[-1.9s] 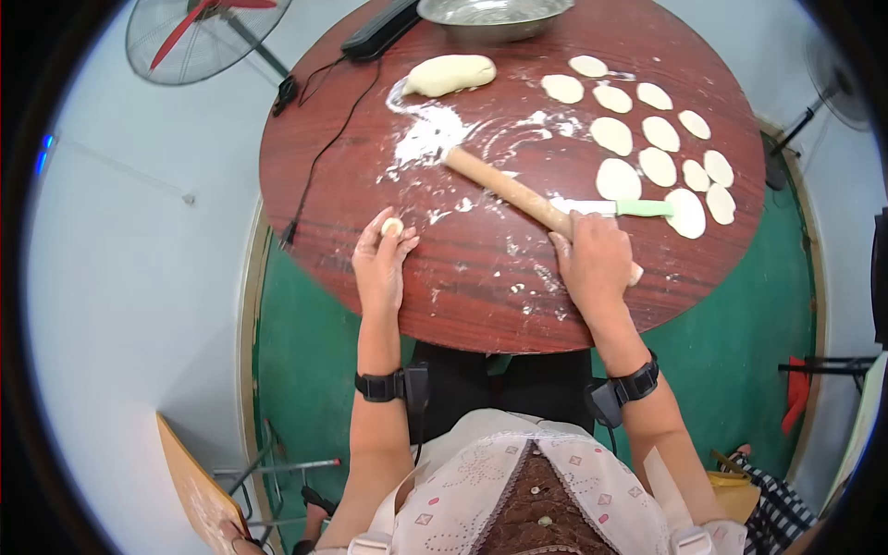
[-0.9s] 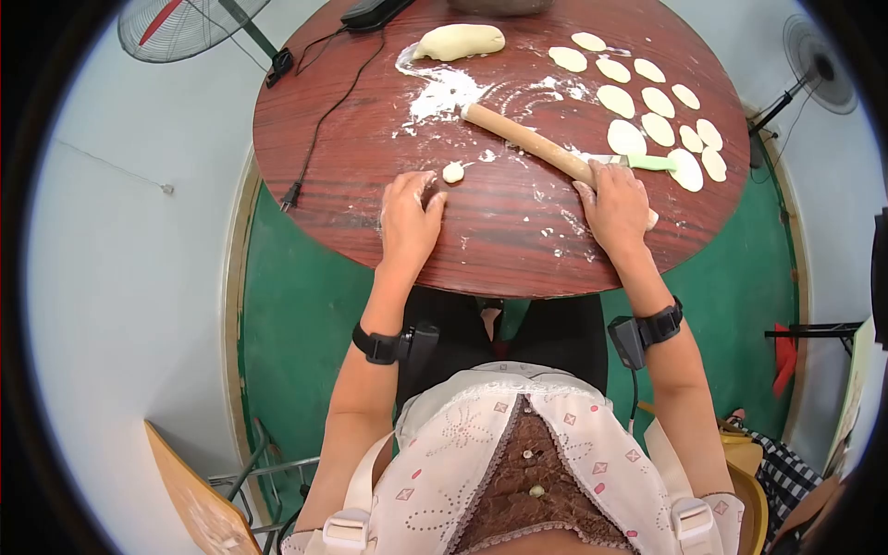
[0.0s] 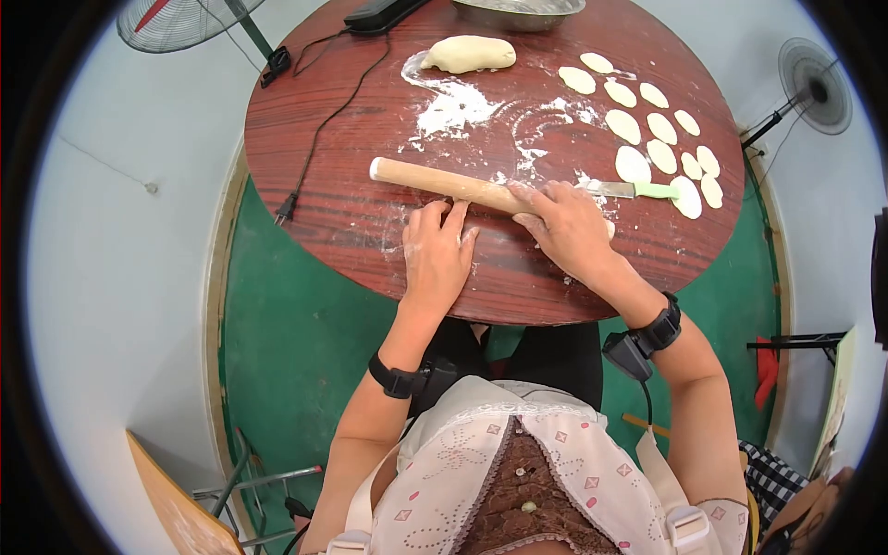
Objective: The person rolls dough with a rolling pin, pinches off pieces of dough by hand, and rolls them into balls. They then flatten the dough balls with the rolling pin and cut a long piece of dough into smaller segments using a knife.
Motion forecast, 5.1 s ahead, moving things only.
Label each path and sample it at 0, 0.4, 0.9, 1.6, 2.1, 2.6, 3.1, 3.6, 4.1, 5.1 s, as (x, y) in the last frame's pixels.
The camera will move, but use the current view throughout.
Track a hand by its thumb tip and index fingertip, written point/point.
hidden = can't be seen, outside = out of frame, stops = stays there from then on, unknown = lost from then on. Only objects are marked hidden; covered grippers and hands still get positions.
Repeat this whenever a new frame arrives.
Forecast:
wooden rolling pin: (493, 196) (484, 193) (491, 198) (487, 197) (515, 173) (544, 180) (501, 192) (490, 197) (504, 154) (534, 176)
left hand: (472, 231)/(462, 202) (447, 215)/(436, 186) unknown
right hand: (522, 221)/(517, 188) (515, 206)/(510, 176) (493, 203)/(503, 162) (490, 208)/(500, 160) (517, 183)/(533, 171) (544, 185)/(555, 176) (508, 203)/(505, 182) (487, 215)/(488, 188) (506, 176)/(507, 138) (530, 191)/(535, 163)

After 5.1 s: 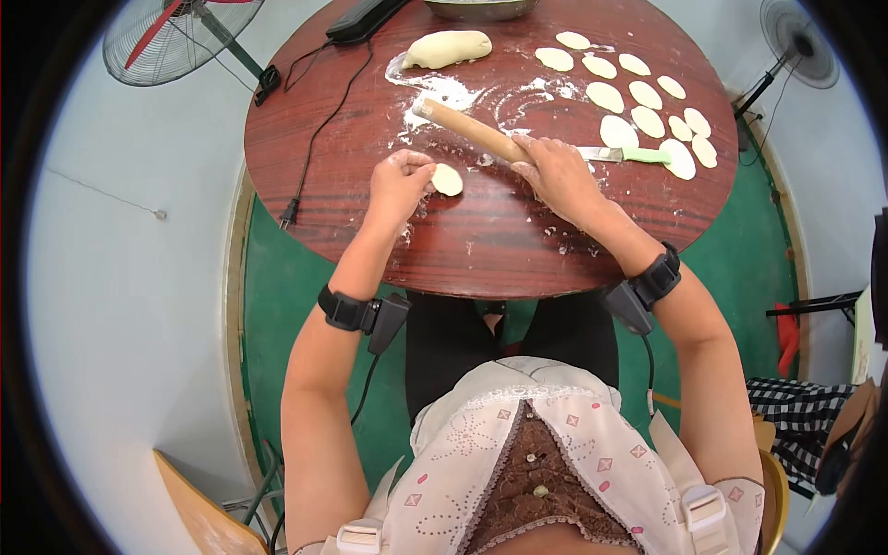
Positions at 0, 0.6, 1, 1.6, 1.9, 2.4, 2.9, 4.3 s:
wooden rolling pin: (516, 153) (466, 175) (462, 176) (464, 171) (490, 160) (508, 162) (509, 164) (445, 208)
small dough piece: (445, 179) (426, 189) (426, 191) (426, 191) (429, 190) (427, 190) (383, 179) (413, 213)
left hand: (433, 168)/(431, 165) (427, 228)/(422, 207) (426, 227)/(417, 212) (406, 191)/(395, 181) (419, 180)/(409, 176) (395, 173)/(384, 165) (383, 187)/(379, 182) (428, 257)/(398, 230)
right hand: (514, 167)/(516, 140) (462, 169)/(461, 140) (450, 172)/(456, 139) (456, 182)/(467, 158) (485, 173)/(495, 152) (503, 177)/(517, 160) (503, 178)/(516, 161) (442, 226)/(433, 182)

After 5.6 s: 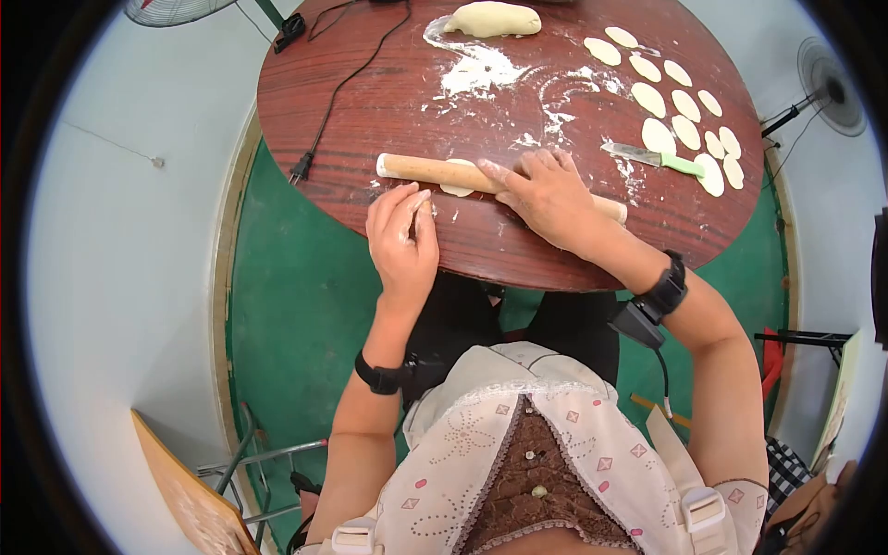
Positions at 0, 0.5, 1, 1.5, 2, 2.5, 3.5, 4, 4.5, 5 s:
wooden rolling pin: (502, 183) (510, 170) (545, 167) (527, 167) (531, 154) (559, 148) (532, 181) (535, 164) (507, 168) (520, 150)
small dough piece: (458, 179) (460, 177) (491, 179) (489, 178) (490, 177) (494, 171) (496, 179) (485, 183) stops
left hand: (422, 206)/(421, 186) (456, 206)/(450, 182) (463, 181)/(472, 163) (499, 223)/(487, 192) (488, 222)/(481, 191) (539, 241)/(529, 196) (525, 251)/(504, 200) (500, 238)/(488, 196) (507, 243)/(488, 198) (493, 240)/(481, 197)
right hand: (503, 198)/(488, 167) (508, 182)/(508, 141) (546, 185)/(542, 148) (520, 164)/(517, 129) (519, 169)/(512, 131) (551, 165)/(548, 128) (520, 191)/(517, 153) (532, 178)/(524, 143) (499, 170)/(496, 142) (517, 163)/(511, 128)

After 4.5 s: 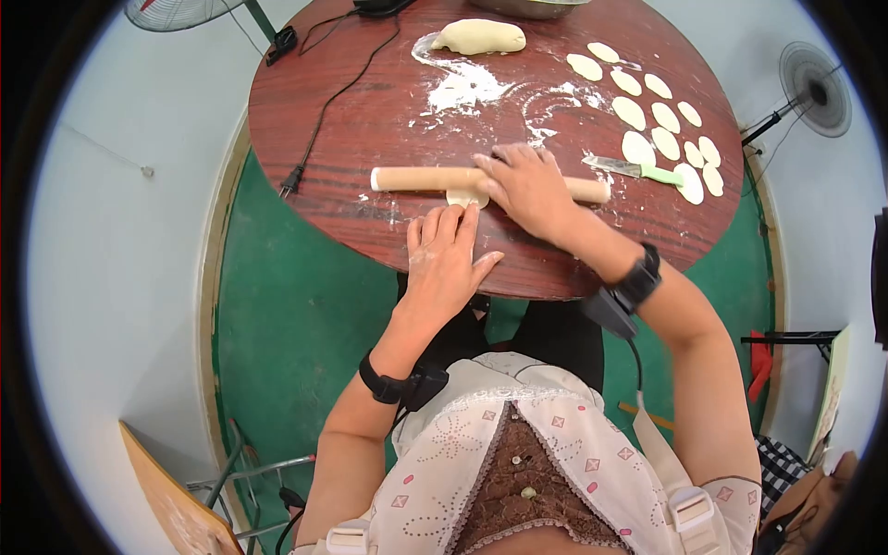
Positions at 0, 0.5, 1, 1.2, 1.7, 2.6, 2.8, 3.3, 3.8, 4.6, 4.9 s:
wooden rolling pin: (491, 182) (504, 164) (516, 157) (524, 164) (548, 173) (527, 194) (526, 197) (538, 203) (532, 210) (541, 200) (536, 221)
small dough piece: (468, 197) (468, 192) (469, 190) (472, 190) (472, 190) (483, 204) (485, 205) (500, 212) stops
left hand: (492, 254)/(473, 211) (479, 252)/(467, 211) (458, 186)/(445, 177) (460, 186)/(451, 180) (463, 175)/(458, 174) (476, 237)/(471, 210) (480, 238)/(476, 212) (507, 262)/(498, 226) (503, 258)/(493, 216) (513, 270)/(505, 234) (515, 270)/(506, 232)
right hand: (484, 184)/(480, 157) (501, 178)/(496, 143) (519, 173)/(516, 141) (526, 178)/(523, 147) (544, 184)/(545, 156) (520, 199)/(519, 171) (518, 210)/(520, 177) (532, 217)/(529, 185) (523, 227)/(521, 194) (532, 195)/(536, 171) (527, 237)/(531, 195)

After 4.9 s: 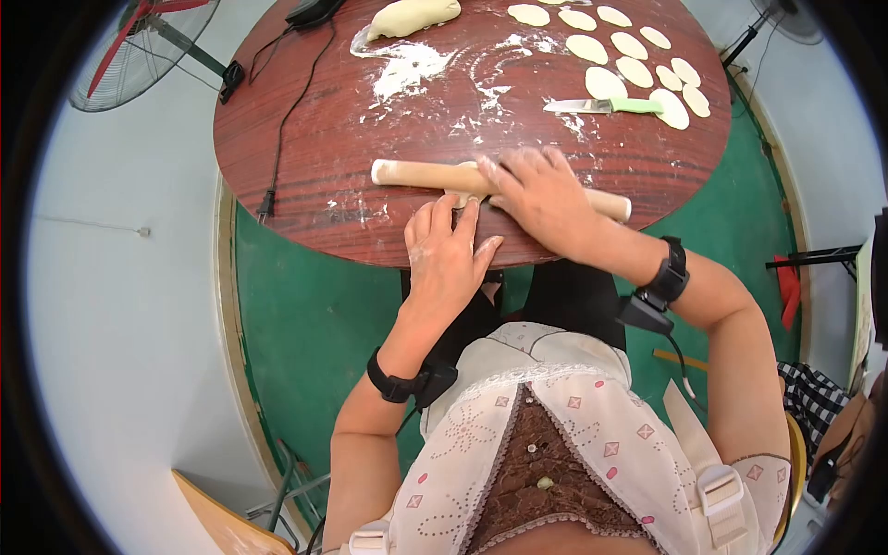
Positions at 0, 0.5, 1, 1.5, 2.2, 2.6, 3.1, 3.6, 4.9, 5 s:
wooden rolling pin: (501, 183) (518, 176) (515, 180) (521, 142) (543, 141) (575, 137) (584, 137) (583, 136) (592, 144) (592, 144)
small dough piece: (466, 187) (478, 187) (481, 179) (491, 177) (488, 174) (493, 174) (454, 105) (410, 71) (477, 136) (472, 137)
left hand: (492, 239)/(472, 202) (490, 228)/(475, 194) (491, 230)/(475, 195) (518, 239)/(499, 200) (489, 209)/(473, 175) (480, 174)/(470, 168) (439, 100)/(432, 99) (416, 90)/(422, 84) (470, 135)/(458, 127) (465, 124)/(452, 119)
right hand: (497, 202)/(488, 158) (512, 189)/(499, 153) (501, 196)/(502, 155) (514, 156)/(508, 122) (522, 153)/(523, 118) (558, 148)/(564, 116) (562, 145)/(572, 115) (562, 147)/(575, 117) (566, 149)/(579, 123) (568, 149)/(581, 122)

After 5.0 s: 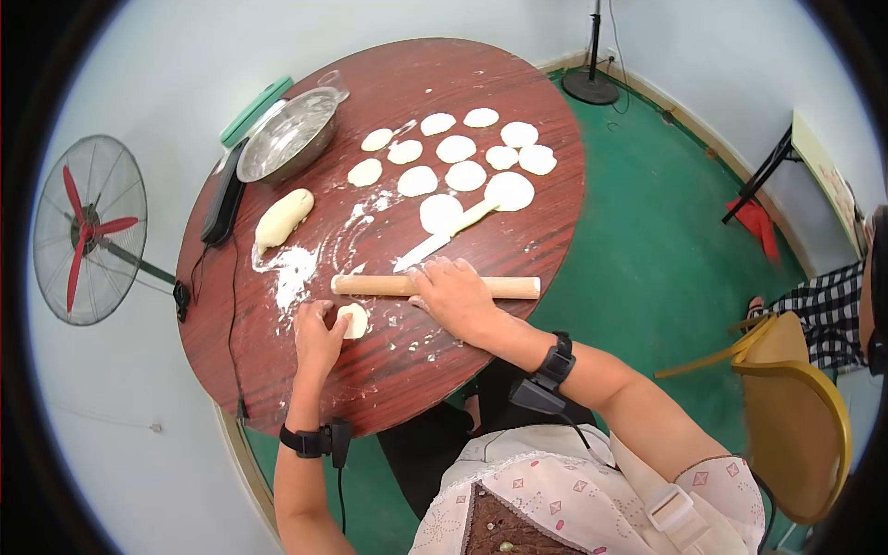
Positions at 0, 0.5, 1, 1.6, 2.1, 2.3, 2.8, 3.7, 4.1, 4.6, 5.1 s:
wooden rolling pin: (436, 286) (443, 286) (450, 288) (452, 288) (453, 288) (454, 287) (458, 286) (434, 281) (427, 283) stops
small dough piece: (352, 321) (320, 302) (488, 142) (482, 142) (485, 142) (482, 145) (487, 138) stops
left hand: (342, 314)/(332, 313) (317, 287)/(307, 276) (480, 137)/(476, 131) (469, 133)/(465, 128) (477, 138)/(475, 132) (478, 140)/(467, 136) (478, 123)/(478, 119) (287, 243)/(283, 226) (253, 285)/(233, 265) (285, 248)/(268, 232) (272, 236)/(264, 229)
right hand: (418, 302)/(416, 274) (424, 301)/(420, 272) (435, 300)/(429, 279) (435, 297)/(431, 279) (433, 297)/(432, 289) (435, 294)/(436, 287) (433, 292)/(427, 266) (423, 297)/(420, 269) (419, 296)/(418, 267) stops

